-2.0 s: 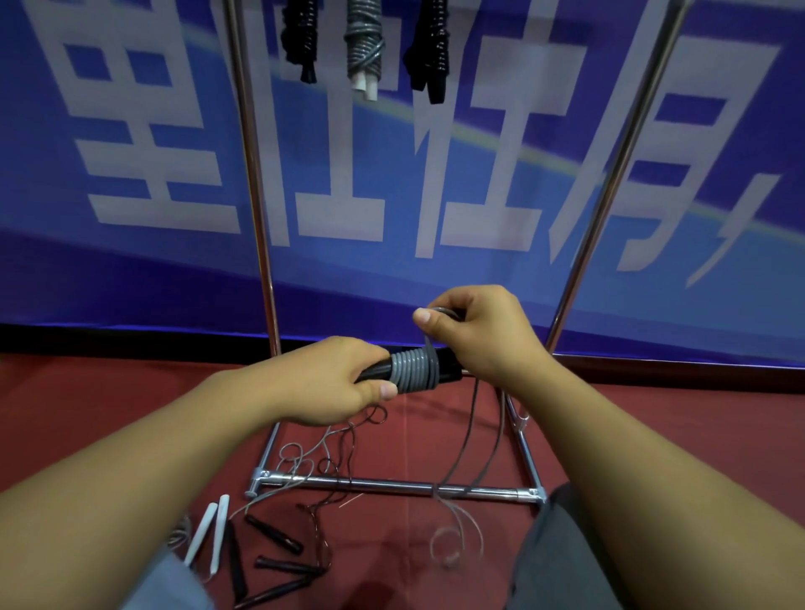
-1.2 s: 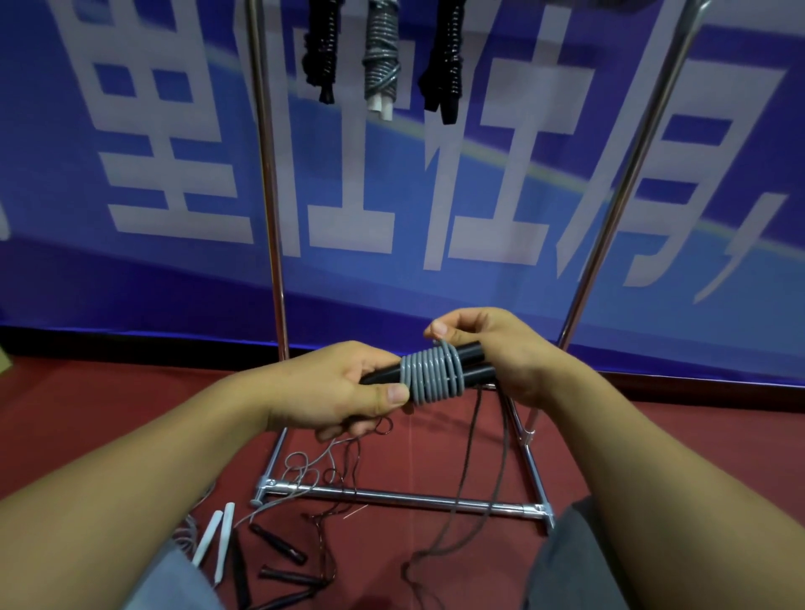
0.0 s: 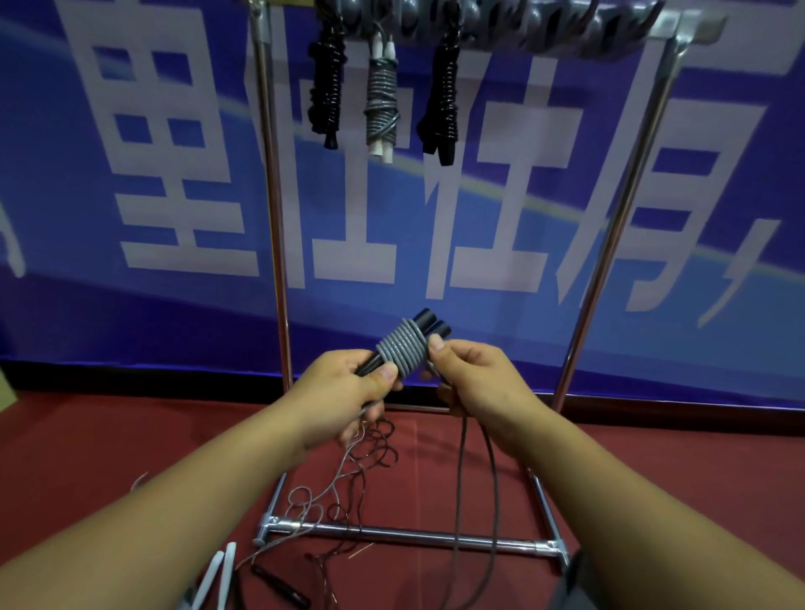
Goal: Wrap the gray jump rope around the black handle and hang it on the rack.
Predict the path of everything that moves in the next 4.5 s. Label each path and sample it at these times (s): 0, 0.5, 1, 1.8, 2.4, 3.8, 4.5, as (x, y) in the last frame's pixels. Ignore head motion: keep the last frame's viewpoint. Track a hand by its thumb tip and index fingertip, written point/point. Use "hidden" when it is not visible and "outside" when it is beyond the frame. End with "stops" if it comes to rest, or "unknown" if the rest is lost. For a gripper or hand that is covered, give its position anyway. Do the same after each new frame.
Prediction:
gray jump rope with black handles: (401, 347) (396, 332) (420, 343) (388, 323) (373, 319) (398, 386) (416, 419)
left hand: (391, 365)/(396, 387) (385, 352)/(396, 375) (412, 365)/(424, 397) (380, 337)/(393, 364) (363, 333)/(374, 358) (386, 398)/(374, 414) (397, 435)/(377, 445)
right hand: (428, 333)/(422, 368) (439, 347)/(441, 371) (453, 331)/(473, 350) (463, 334)/(476, 356) (456, 343)/(453, 362) (430, 371)/(450, 391) (428, 377)/(444, 384)

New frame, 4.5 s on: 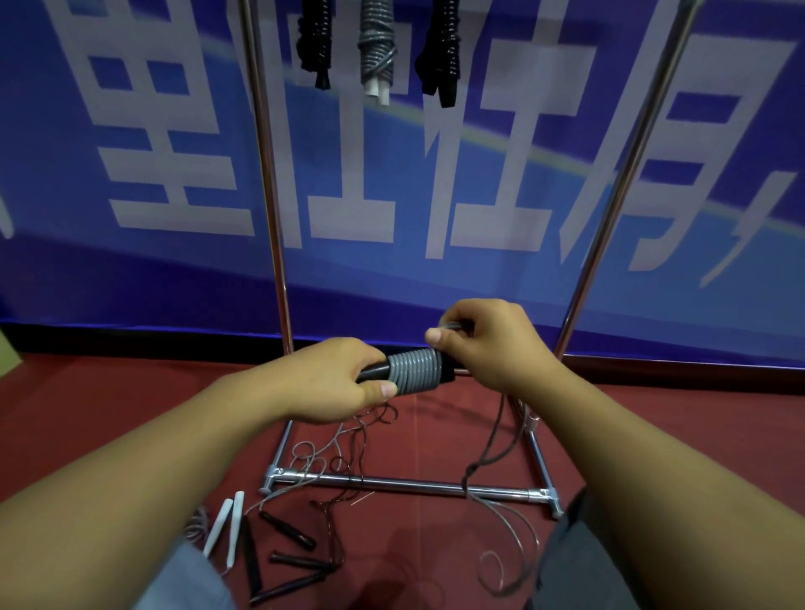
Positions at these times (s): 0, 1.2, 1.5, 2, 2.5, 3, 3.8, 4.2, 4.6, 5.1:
gray jump rope with black handles: (414, 370) (430, 303) (418, 292) (407, 279) (373, 266) (380, 269) (374, 271) (369, 276) (357, 315) (383, 415)
left hand: (395, 385)/(375, 394) (412, 321)/(417, 352) (400, 312)/(408, 338) (393, 299)/(402, 323) (361, 284)/(374, 309) (365, 286)/(378, 309) (362, 288)/(375, 311) (356, 290)/(358, 317) (348, 329)/(336, 343) (371, 424)/(362, 431)
right hand: (426, 329)/(442, 336) (456, 314)/(460, 316) (448, 265)/(460, 305) (441, 267)/(437, 312) (442, 302)/(449, 308) (472, 296)/(471, 303) (412, 330)/(409, 358) (393, 333)/(390, 357) (388, 353)/(390, 372) (369, 363)/(365, 383)

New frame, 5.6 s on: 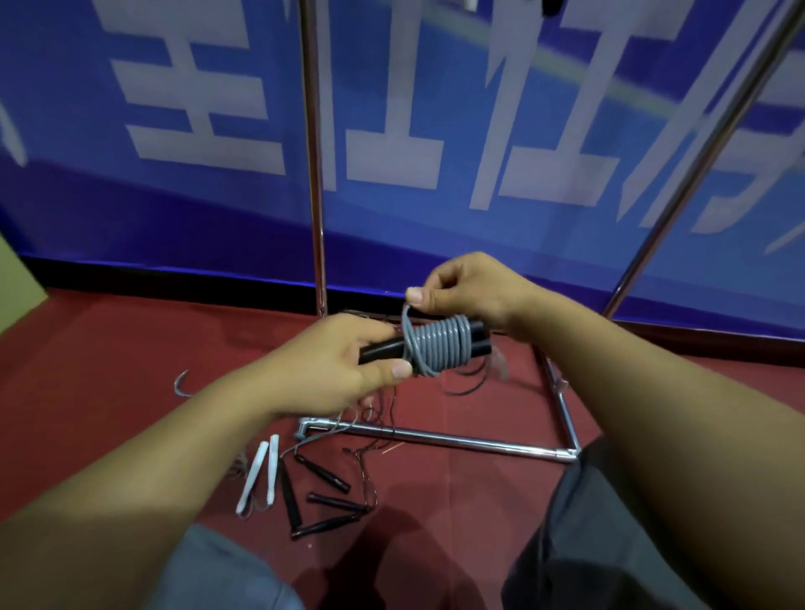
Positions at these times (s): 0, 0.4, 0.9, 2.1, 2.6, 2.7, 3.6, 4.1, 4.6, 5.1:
gray jump rope with black handles: (435, 345) (417, 231) (448, 259) (464, 354) (483, 362) (488, 357) (453, 279) (441, 291) (425, 303) (435, 317)
left hand: (413, 361)/(398, 374) (408, 251)/(424, 272) (438, 271)/(444, 291) (448, 364)/(449, 368) (460, 373)/(458, 370) (463, 366)/(461, 363) (444, 298)/(448, 313) (432, 306)/(421, 327) (418, 314)/(398, 334) (426, 329)/(405, 345)
right hand: (406, 305)/(430, 314) (445, 287)/(442, 294) (487, 311)/(492, 305) (456, 322)/(470, 324) (460, 328)/(480, 320) (467, 324)/(482, 318) (458, 318)/(473, 322) (450, 335)/(470, 343) (455, 339)/(486, 346) (455, 320)/(462, 322)

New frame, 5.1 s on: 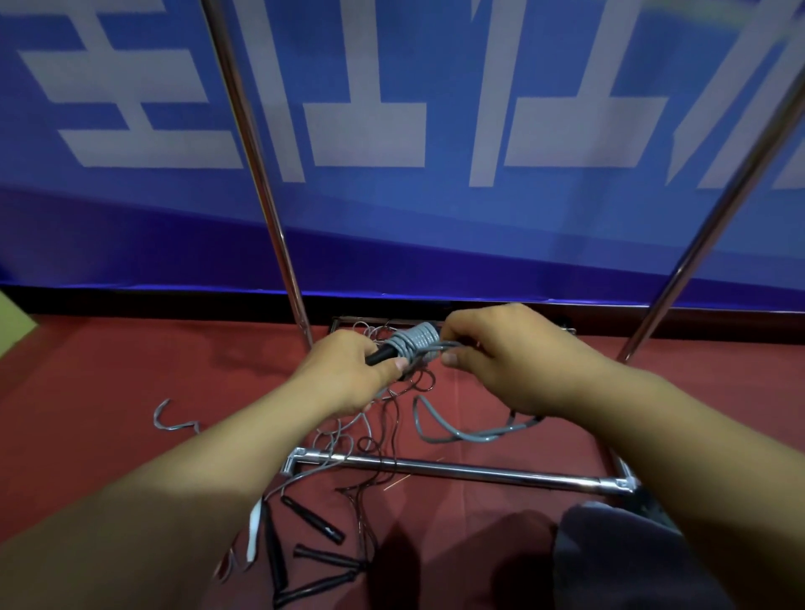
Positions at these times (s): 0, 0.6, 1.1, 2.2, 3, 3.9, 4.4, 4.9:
gray jump rope with black handles: (413, 343) (424, 350) (385, 297) (421, 279) (418, 301) (452, 372) (484, 407) (518, 446)
left hand: (405, 358)/(376, 382) (403, 366)/(386, 374) (375, 316)/(371, 340) (407, 302)/(411, 333) (395, 316)/(379, 335) (416, 369)/(398, 381) (449, 407)/(428, 406) (464, 435)/(453, 445)
right hand: (436, 352)/(446, 352) (472, 359)/(468, 377) (461, 314)/(457, 344) (418, 343)/(418, 351) (427, 349)/(418, 370) (451, 323)/(474, 342) (471, 335)/(466, 348) (470, 360)/(503, 378)

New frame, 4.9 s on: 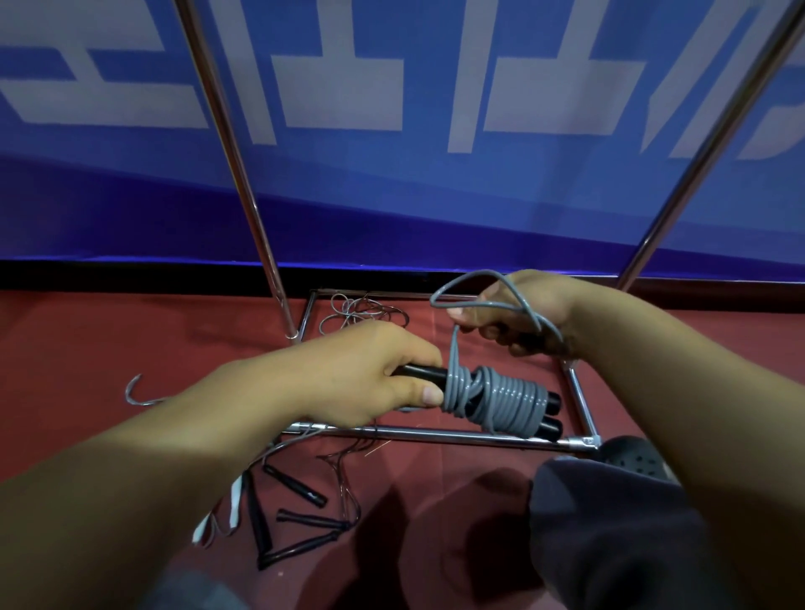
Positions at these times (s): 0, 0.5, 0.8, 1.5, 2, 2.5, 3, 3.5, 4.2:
gray jump rope with black handles: (492, 400) (492, 243) (396, 183) (401, 232) (337, 232) (384, 235) (379, 251) (386, 252) (403, 271)
left hand: (441, 391)/(430, 401) (437, 283)/(456, 304) (372, 226)/(389, 265) (370, 260)/(384, 285) (320, 251)/(331, 279) (357, 257)/(370, 285) (349, 266)/(354, 287) (352, 266)/(348, 284) (381, 283)/(354, 306)
right hand: (447, 321)/(478, 336) (498, 305)/(459, 316) (422, 290)/(436, 297) (417, 286)/(409, 305) (402, 317)/(406, 346) (401, 300)/(420, 307) (412, 302)/(434, 322) (397, 321)/(394, 344) (418, 279)/(433, 298)

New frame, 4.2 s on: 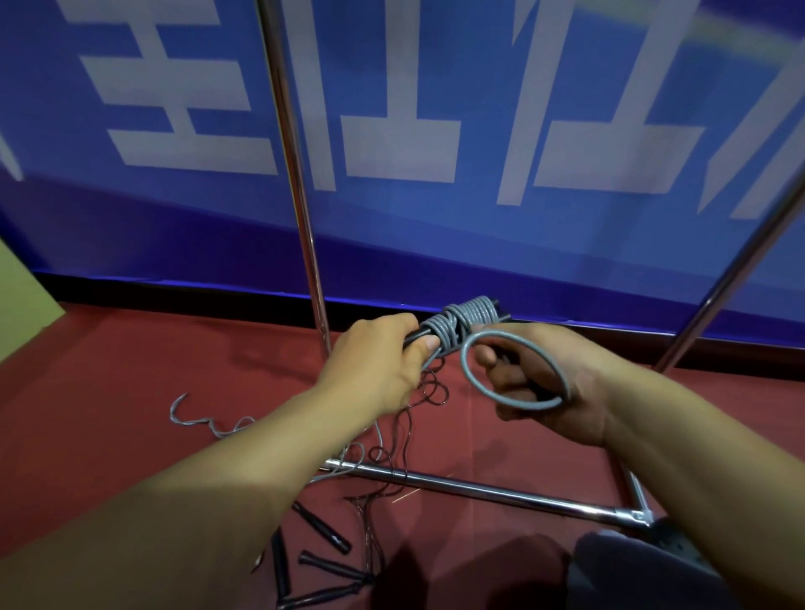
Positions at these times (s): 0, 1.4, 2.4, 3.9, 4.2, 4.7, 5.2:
gray jump rope with black handles: (458, 325) (525, 447) (512, 288) (452, 330) (441, 319) (438, 307) (436, 317)
left hand: (433, 334)/(406, 354) (488, 430)/(484, 439) (458, 317)/(464, 309) (425, 331)/(413, 345) (413, 319)/(406, 341) (411, 308)/(404, 332) (408, 317)/(399, 330)
right hand: (472, 334)/(489, 355) (504, 351)/(497, 353) (472, 350)/(481, 366) (470, 360)/(469, 391) (451, 349)/(460, 355) (462, 345)/(478, 378) (446, 325)/(471, 372)

